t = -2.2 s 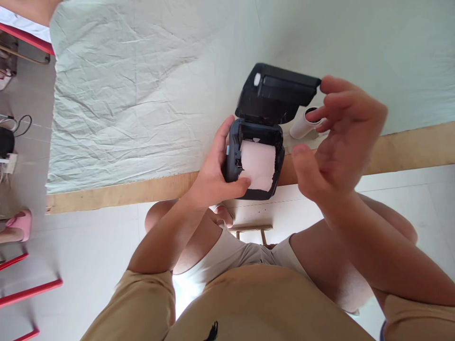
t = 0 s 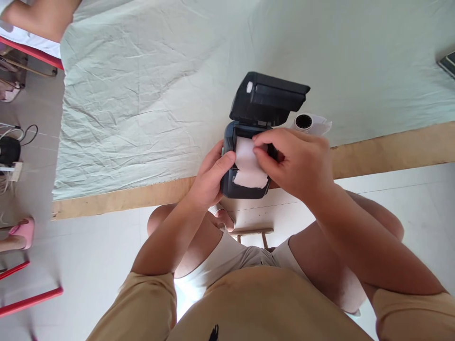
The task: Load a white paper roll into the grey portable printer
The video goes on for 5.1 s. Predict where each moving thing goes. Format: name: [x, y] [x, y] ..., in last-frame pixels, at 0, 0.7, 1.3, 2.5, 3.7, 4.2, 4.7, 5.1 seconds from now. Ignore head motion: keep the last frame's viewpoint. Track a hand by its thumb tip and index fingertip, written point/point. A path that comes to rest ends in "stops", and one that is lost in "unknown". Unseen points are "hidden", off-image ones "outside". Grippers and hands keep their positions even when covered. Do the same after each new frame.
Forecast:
grey portable printer: [250, 150] [250, 153] [252, 152] [251, 157] stops
white paper roll with narrow core: [248, 157] [294, 136] [353, 110] stops
white paper roll with wide black core: [306, 124] [306, 124] [306, 124] [264, 145] [254, 178] [247, 177] stops
left hand: [234, 143]/[241, 151] [236, 143]/[242, 147] [234, 142]/[241, 146] [236, 144]/[241, 147] [246, 172]/[232, 127] [240, 153]/[240, 139] [221, 132]/[238, 143] [225, 134]/[237, 146]

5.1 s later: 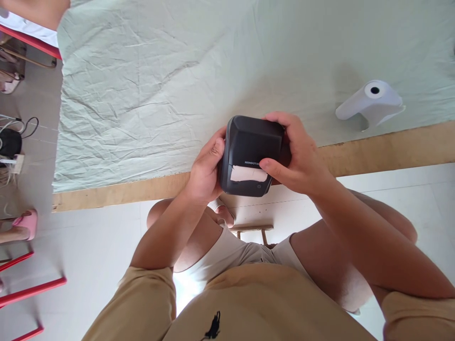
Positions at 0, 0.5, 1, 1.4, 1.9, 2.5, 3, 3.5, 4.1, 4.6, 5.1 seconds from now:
white paper roll with narrow core: [366, 101] [366, 101] [366, 101] [366, 101] [366, 101] [366, 101] [360, 99] [351, 100] [352, 103] [346, 104] [304, 130]
white paper roll with wide black core: [248, 174] [250, 167] [256, 156] [265, 159] [325, 109] [301, 115] stops
left hand: [227, 127]/[239, 140] [227, 130]/[239, 139] [241, 146]/[252, 135] [241, 140]/[249, 141] [239, 132]/[245, 138] [236, 136]/[243, 141] [236, 136]/[244, 140] [237, 137]/[246, 138] [238, 137]/[246, 138] [238, 136]/[246, 138] [241, 147]/[246, 137]
right hand: [256, 164]/[257, 123] [261, 155]/[276, 119] [272, 147]/[264, 148] [277, 159]/[265, 138] [295, 124]/[310, 110] [304, 125]/[311, 97] [338, 114]/[355, 84] [335, 122]/[347, 80] [334, 124]/[347, 80] [335, 128]/[336, 83] [284, 144]/[293, 109]

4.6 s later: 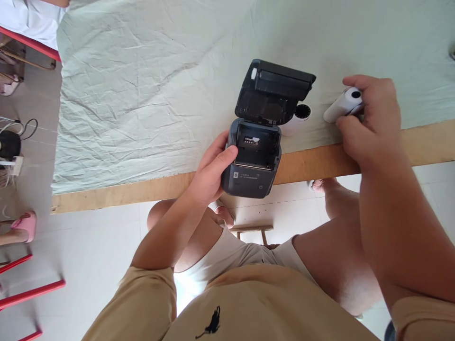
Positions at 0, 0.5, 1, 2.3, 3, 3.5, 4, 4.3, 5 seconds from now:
white paper roll with narrow core: [343, 104] [299, 131] [245, 159] [256, 180] [264, 182] [256, 181] stops
left hand: [237, 136]/[245, 139] [240, 147]/[245, 138] [231, 152]/[244, 139] [236, 156]/[243, 135] [241, 138]/[241, 134] [239, 144]/[251, 131] [237, 145]/[249, 138] [241, 139]/[248, 140] [238, 138]/[250, 130]
right hand: [333, 128]/[334, 84] [282, 144]/[290, 110] [254, 164]/[260, 177] [256, 156]/[293, 167] [256, 147]/[302, 165] [265, 147]/[310, 166] [268, 162]/[306, 165] [268, 163]/[309, 165] [266, 169]/[302, 166]

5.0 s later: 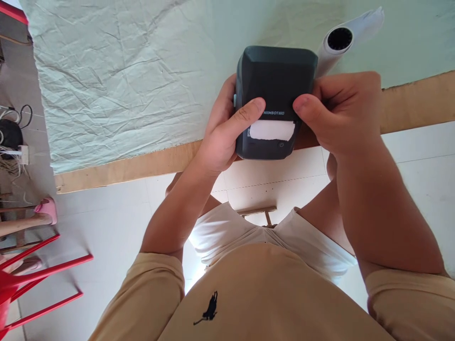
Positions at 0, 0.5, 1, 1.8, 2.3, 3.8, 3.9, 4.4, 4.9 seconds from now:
grey portable printer: [274, 102] [273, 97] [271, 99] [274, 92] [274, 92] [271, 96] stops
white paper roll with narrow core: hidden hidden hidden [279, 107] hidden [448, 6] stops
white paper roll with wide black core: [333, 48] [333, 48] [333, 48] [333, 48] [333, 48] [332, 58] [335, 58] [327, 60] [324, 50]
left hand: [246, 88]/[262, 74] [228, 86]/[254, 63] [233, 68]/[249, 83] [249, 69]/[264, 84] [250, 74]/[263, 83] [244, 69]/[256, 85] [244, 71]/[257, 85] [243, 71]/[258, 84] [252, 76]/[255, 87]
right hand: [293, 106]/[327, 121] [299, 97]/[328, 118] [268, 130]/[322, 108] [274, 114]/[262, 90] unknown

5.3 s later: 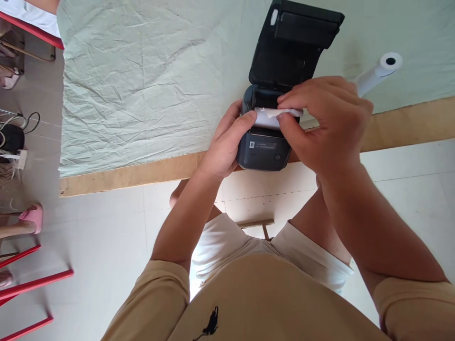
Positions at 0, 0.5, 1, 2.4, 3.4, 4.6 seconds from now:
white paper roll with wide black core: [275, 117] [271, 127] [269, 142] [270, 136] [275, 119] [315, 84]
left hand: [255, 98]/[260, 106] [270, 129]/[249, 88] [264, 99]/[255, 103] [235, 87]/[263, 106] [243, 103]/[253, 120] [236, 89]/[256, 113]
right hand: [276, 113]/[269, 121] [306, 116]/[327, 48] [282, 118]/[274, 87] [286, 120]/[300, 84] [282, 120]/[276, 102] [346, 88]/[380, 45]

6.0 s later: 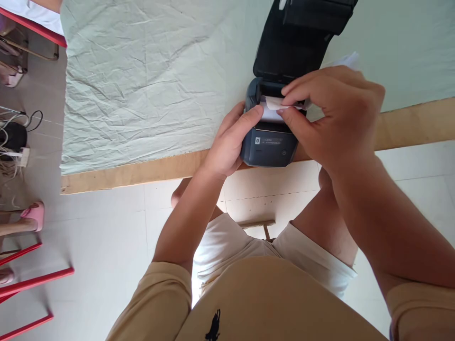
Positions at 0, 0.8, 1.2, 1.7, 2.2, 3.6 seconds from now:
grey portable printer: [274, 112] [277, 114] [276, 121] [274, 116] [275, 116] [278, 111]
white paper roll with narrow core: [276, 109] [279, 130] [277, 141] [278, 138] [277, 138] [393, 68]
left hand: [268, 85]/[264, 112] [278, 131]/[255, 79] [270, 100]/[265, 106] [260, 77]/[271, 96] [244, 77]/[264, 105] [252, 88]/[264, 113]
right hand: [291, 108]/[282, 113] [338, 95]/[337, 82] [287, 112]/[315, 131] [298, 124]/[306, 130] [291, 129]/[311, 121] [344, 88]/[383, 59]

